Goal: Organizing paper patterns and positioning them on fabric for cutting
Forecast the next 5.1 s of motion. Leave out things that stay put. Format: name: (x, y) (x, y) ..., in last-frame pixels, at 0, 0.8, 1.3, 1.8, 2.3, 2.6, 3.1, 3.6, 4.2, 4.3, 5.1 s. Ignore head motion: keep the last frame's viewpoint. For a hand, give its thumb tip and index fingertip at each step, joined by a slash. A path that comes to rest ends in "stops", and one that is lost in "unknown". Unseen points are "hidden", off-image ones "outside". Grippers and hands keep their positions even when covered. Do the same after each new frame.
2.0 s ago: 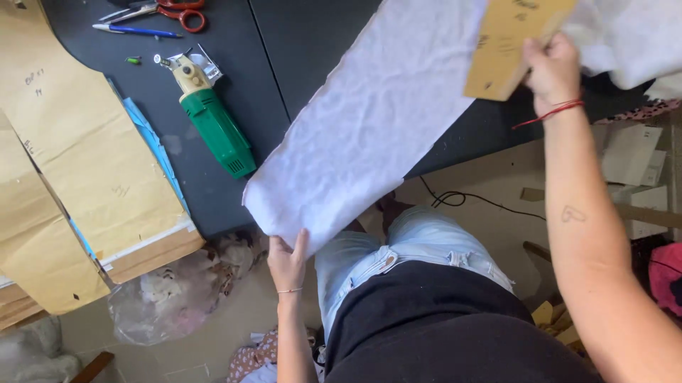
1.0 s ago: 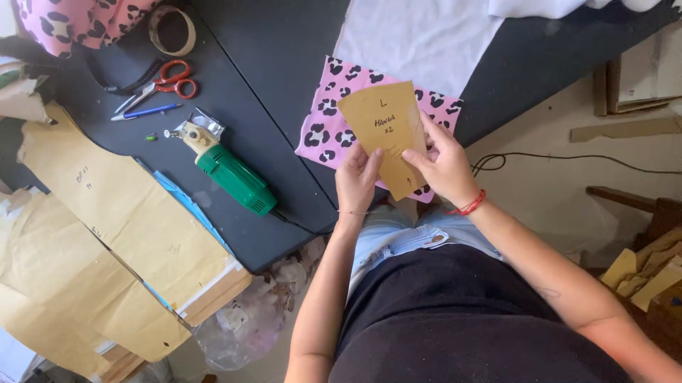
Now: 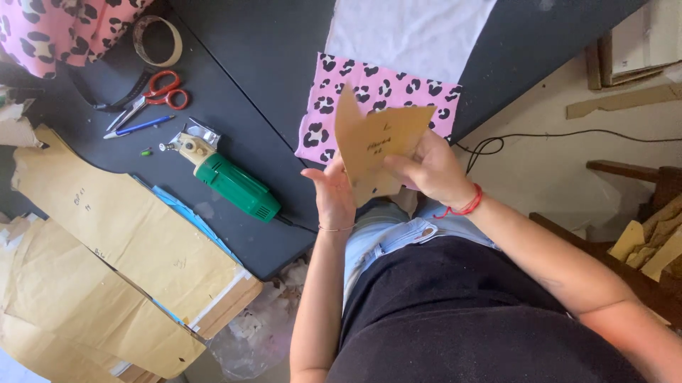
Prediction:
tan paper sleeve pattern: (378, 144) (384, 119) (382, 118) (386, 114) (394, 103) (398, 92) (401, 80) (389, 91) (387, 93) stops
pink leopard-print fabric with white reverse: (391, 72) (391, 72) (391, 72) (410, 27) (408, 6) outside (403, 3) stops
left hand: (309, 160)/(360, 134) (353, 136)/(319, 94) (333, 118)/(318, 90) (319, 71)/(315, 72) (326, 79)/(319, 77) (320, 65)/(314, 68) (308, 92)/(303, 91) (331, 134)/(324, 133) (342, 132)/(343, 129) (385, 140)/(384, 121) (396, 115)/(360, 71)
right hand: (379, 157)/(382, 137) (423, 130)/(431, 146) (437, 121)/(446, 127) (464, 89)/(467, 84) (470, 81)/(470, 74) (478, 70)/(477, 64) (468, 79)/(477, 74) (433, 118)/(448, 110) (431, 122)/(440, 110) stops

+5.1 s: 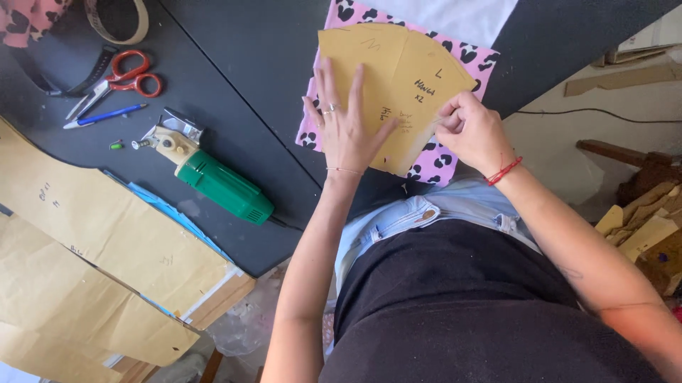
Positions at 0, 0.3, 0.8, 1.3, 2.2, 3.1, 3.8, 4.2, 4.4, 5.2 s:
pink leopard-print fabric with white reverse: (419, 23) (419, 23) (431, 11) (440, 10) (440, 26) (339, 65) stops
left hand: (400, 118)/(363, 70) (399, 110)/(362, 60) (398, 115)/(376, 67) (403, 118)/(379, 64) (422, 178)/(426, 143) (390, 152)/(409, 168) (318, 109)/(329, 91) (322, 130)/(316, 105) (342, 132)/(358, 118) (388, 153)/(384, 124)
right hand: (441, 129)/(445, 118) (462, 95)/(472, 74) (485, 60)/(491, 52) (454, 56)/(465, 52) (439, 139)/(437, 132) (474, 93)/(469, 78) (447, 110)/(458, 104) (439, 114)/(454, 107) (440, 117)/(453, 107) (441, 110)/(454, 96)

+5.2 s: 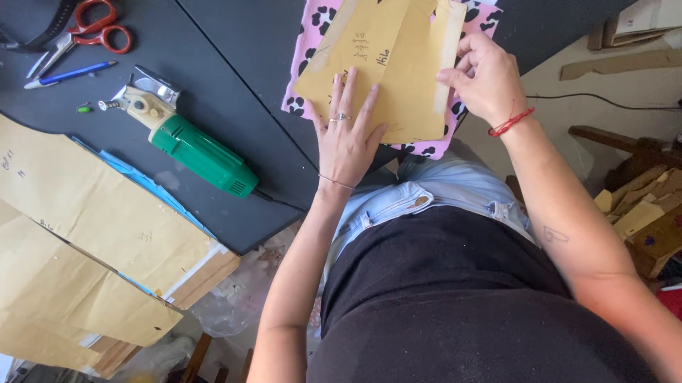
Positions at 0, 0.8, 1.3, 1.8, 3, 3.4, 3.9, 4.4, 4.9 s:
tan paper sleeve pattern: (384, 66) (381, 63) (388, 62) (390, 67) (357, 41) (360, 37) (359, 35) (356, 31) (354, 29)
pink leopard-print fabric with white reverse: (322, 19) (322, 19) (322, 19) outside outside outside outside outside outside
left hand: (381, 123)/(377, 88) (379, 132)/(377, 81) (355, 64)/(357, 42) outside (320, 103)/(301, 98) (318, 103)/(300, 96) (413, 121)/(398, 103) (396, 116)/(393, 125) (378, 109)/(376, 119)
right hand: (439, 76)/(453, 60) (432, 73)/(440, 17) (479, 8)/outside outside outside outside outside stops

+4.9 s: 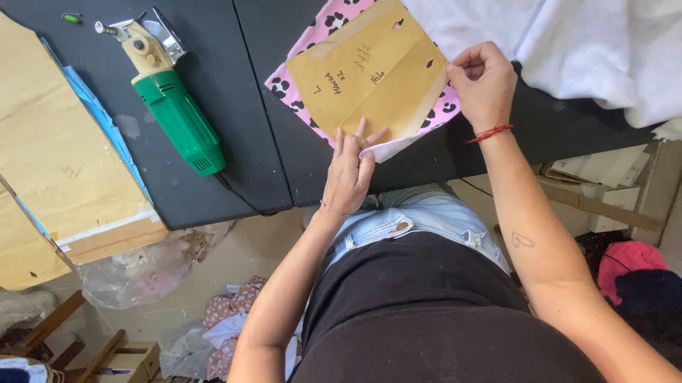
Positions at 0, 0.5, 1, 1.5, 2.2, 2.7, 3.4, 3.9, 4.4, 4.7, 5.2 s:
pink leopard-print fabric with white reverse: (435, 28) (434, 32) (427, 30) (427, 30) (427, 30) (440, 38) (440, 33) (440, 33) (440, 33) (446, 40) (456, 42)
left hand: (367, 153)/(362, 160) (390, 164)/(378, 167) (362, 153)/(396, 145) (358, 157)/(388, 137) (355, 157)/(388, 134) (390, 166)/(398, 129) (394, 167)/(404, 123) (395, 166)/(399, 119) (364, 124)/(341, 69) (366, 126)/(348, 64) (379, 151)/(388, 148)
right hand: (451, 66)/(456, 66) (451, 67)/(456, 66) (446, 72)/(454, 65) (441, 72)/(455, 62) (450, 70)/(472, 59) (464, 102)/(474, 87) (447, 70)/(455, 67) (447, 69)/(450, 64) (447, 84)/(458, 66) (447, 110)/(465, 96) (432, 94)/(451, 59)

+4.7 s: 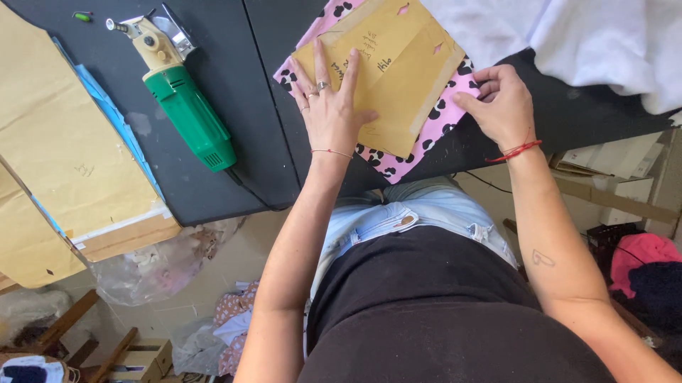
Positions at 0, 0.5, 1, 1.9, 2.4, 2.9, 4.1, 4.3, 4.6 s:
tan paper sleeve pattern: (382, 66) (380, 61) (384, 61) (377, 66) (380, 63) (388, 58) (402, 59) (400, 62) (396, 66)
pink leopard-print fabric with white reverse: (454, 26) (465, 26) (468, 28) (447, 5) stops
left hand: (373, 116)/(354, 53) (388, 140)/(396, 137) (398, 155)/(390, 154) (398, 155)/(397, 140) (399, 156)/(400, 138) (410, 186)/(404, 179) (366, 20)/outside (358, 25)/outside (347, 34)/outside
right hand: (456, 98)/(474, 83) (441, 80)/(460, 44) (453, 83)/(468, 35) (411, 145)/(418, 138) (447, 91)/(471, 64) (438, 82)/(438, 84) (462, 59)/(469, 52) stops

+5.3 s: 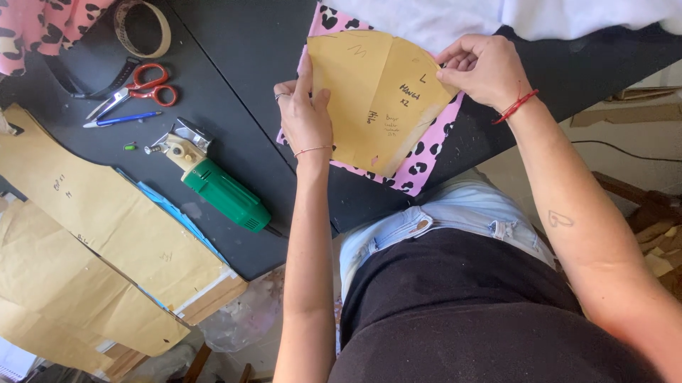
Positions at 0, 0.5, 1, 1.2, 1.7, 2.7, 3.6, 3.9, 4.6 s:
left hand: (317, 100)/(302, 53) (320, 101)/(303, 58) (353, 108)/(379, 77) (421, 108)/(425, 76) (437, 107)/(434, 72) (438, 108)/(432, 71) (315, 104)/(311, 101) (314, 100)/(302, 98) (318, 106)/(319, 102)
right hand: (440, 74)/(437, 65) (438, 74)/(437, 65) (439, 78)/(442, 65) (459, 75)/(469, 59) (461, 77)/(472, 75) (456, 79)/(464, 74) (450, 85)/(453, 80) stops

